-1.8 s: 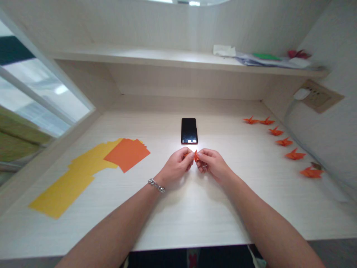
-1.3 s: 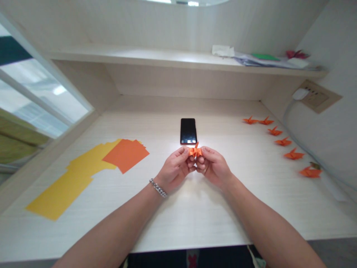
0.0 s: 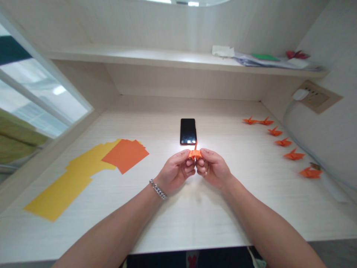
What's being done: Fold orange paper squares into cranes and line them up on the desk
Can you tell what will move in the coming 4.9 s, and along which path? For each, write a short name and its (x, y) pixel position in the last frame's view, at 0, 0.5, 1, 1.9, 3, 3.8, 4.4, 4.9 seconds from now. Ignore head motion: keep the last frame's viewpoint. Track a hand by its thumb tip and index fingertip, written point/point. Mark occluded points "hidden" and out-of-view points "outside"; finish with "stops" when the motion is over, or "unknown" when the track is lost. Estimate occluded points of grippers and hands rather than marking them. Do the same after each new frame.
orange paper crane: (195, 154) (195, 154) (194, 154) (194, 153) (194, 151) (196, 147) (201, 144) (214, 139)
left hand: (190, 152)/(191, 160) (189, 149)/(191, 159) (184, 147)/(182, 163) (187, 148)/(187, 159) (177, 143)/(180, 162) (182, 145)/(187, 160) (183, 145)/(185, 163) (198, 162)/(197, 165)
right hand: (200, 152)/(198, 158) (201, 151)/(198, 157) (202, 151)/(199, 156) (202, 148)/(203, 159) (209, 142)/(209, 156) (197, 153)/(198, 155) (205, 148)/(205, 152) (219, 142)/(217, 144)

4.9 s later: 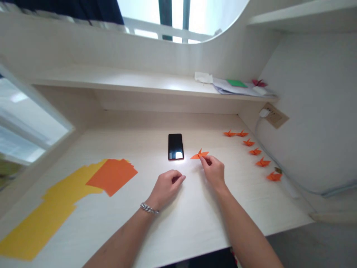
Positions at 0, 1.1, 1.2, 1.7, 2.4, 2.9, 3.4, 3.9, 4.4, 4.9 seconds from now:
orange paper crane: (200, 155) (232, 142) stops
orange paper square: (112, 176) (112, 176) (112, 176) (112, 176) (112, 176) (112, 176) (116, 174) (114, 173) (160, 180) (178, 188)
left hand: (185, 179)/(185, 182) (187, 174)/(185, 179) (187, 174)/(185, 179) (186, 174)/(185, 179) (185, 174)/(183, 177) (157, 179)/(159, 177) (121, 184)/(119, 181) (112, 184)/(116, 182) (142, 193)/(150, 189) (167, 197)/(165, 188)
right hand: (203, 159)/(201, 160) (235, 144)/(235, 144) (236, 145)/(235, 145) (236, 144)/(236, 144) (229, 154)/(228, 152) (201, 179)/(199, 178) (202, 181)/(200, 179) (202, 182)/(199, 180) (181, 187)/(181, 180) (189, 189)/(191, 194)

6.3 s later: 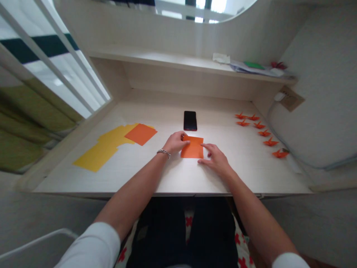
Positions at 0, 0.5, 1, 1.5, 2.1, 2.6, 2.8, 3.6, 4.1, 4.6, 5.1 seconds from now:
orange paper square: (192, 147) (192, 138) (192, 134) (194, 133) (194, 139) (194, 141) (194, 141) (194, 142) (194, 143) (193, 146) (192, 148)
left hand: (190, 144)/(189, 140) (188, 133)/(187, 131) (188, 132)/(188, 132) (193, 134)/(193, 130) (192, 136)/(193, 135) (192, 137)/(193, 134) (192, 137)/(193, 135) (191, 137)/(193, 135) (192, 138)/(193, 140) (195, 139)/(195, 141) (195, 138)/(196, 142)
right hand: (200, 161)/(201, 145) (198, 152)/(194, 135) (196, 134)/(196, 136) (198, 135)/(198, 137) stops

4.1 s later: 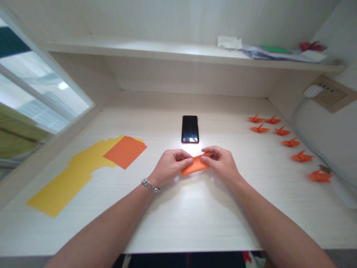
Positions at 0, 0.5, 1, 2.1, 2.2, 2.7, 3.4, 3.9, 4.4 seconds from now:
orange paper square: (196, 165) (195, 171) (194, 174) (195, 172) (196, 172) (196, 169) (195, 163) (198, 158) (199, 158)
left hand: (193, 161)/(194, 162) (196, 163)/(198, 165) (198, 162)/(198, 167) (196, 157)/(195, 160) (196, 157)/(195, 159) (193, 155)/(192, 157) (192, 151)/(192, 152) (197, 160)/(195, 166) (197, 159)/(195, 166)
right hand: (203, 159)/(201, 152) (201, 159)/(201, 156) (200, 160)/(198, 156) (202, 157)/(205, 151) (203, 155)/(208, 151) (200, 154)/(201, 157) (196, 160)/(197, 163) (198, 156)/(198, 159) (198, 157)/(197, 159)

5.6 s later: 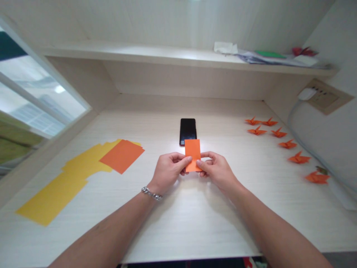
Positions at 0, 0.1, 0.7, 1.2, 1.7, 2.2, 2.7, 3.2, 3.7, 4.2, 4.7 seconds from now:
orange paper square: (193, 156) (190, 153) (197, 171) (196, 176) (195, 176) (193, 169) (190, 172) (194, 170) (190, 165) (195, 171) (209, 165)
left hand: (193, 158)/(190, 164) (191, 156)/(188, 163) (191, 157)/(193, 160) (194, 161)/(194, 167) (195, 161)/(194, 166) (190, 155)/(188, 160) (192, 161)/(191, 158) (193, 162)/(194, 165) (188, 156)/(188, 158) (193, 164)/(195, 166) (186, 163)/(188, 166)
right hand: (195, 161)/(197, 158) (200, 158)/(199, 153) (201, 157)/(200, 158) (197, 160)/(198, 164) (199, 157)/(198, 164) (194, 164)/(196, 170) (194, 171)/(195, 177) (199, 165)/(197, 168) (207, 163)/(205, 166) (201, 165)/(201, 167) (214, 155)/(213, 158)

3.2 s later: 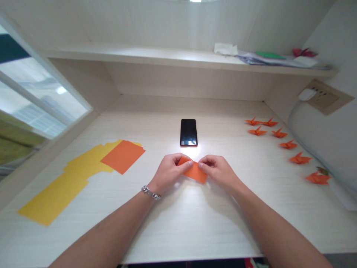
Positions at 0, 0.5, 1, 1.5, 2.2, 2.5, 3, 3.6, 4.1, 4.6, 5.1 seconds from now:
orange paper square: (194, 170) (191, 165) (195, 171) (209, 165) (189, 175) (187, 179) stops
left hand: (194, 163)/(194, 165) (189, 157)/(189, 158) (194, 165)/(196, 167) (187, 164)/(188, 166) (195, 166)/(195, 164) (194, 166)/(195, 163) (194, 167)/(196, 165) (193, 167)/(197, 167) (193, 170)/(199, 170) (193, 172)/(199, 171) (192, 170)/(197, 168)
right hand: (200, 166)/(197, 168) (208, 163)/(205, 167) (201, 165)/(201, 168) (215, 156)/(214, 159) (199, 167)/(198, 165) (200, 167)/(198, 163) (201, 167)/(199, 163) (201, 168)/(199, 163) (199, 165)/(196, 166) (198, 168)/(196, 168) (200, 169)/(197, 170)

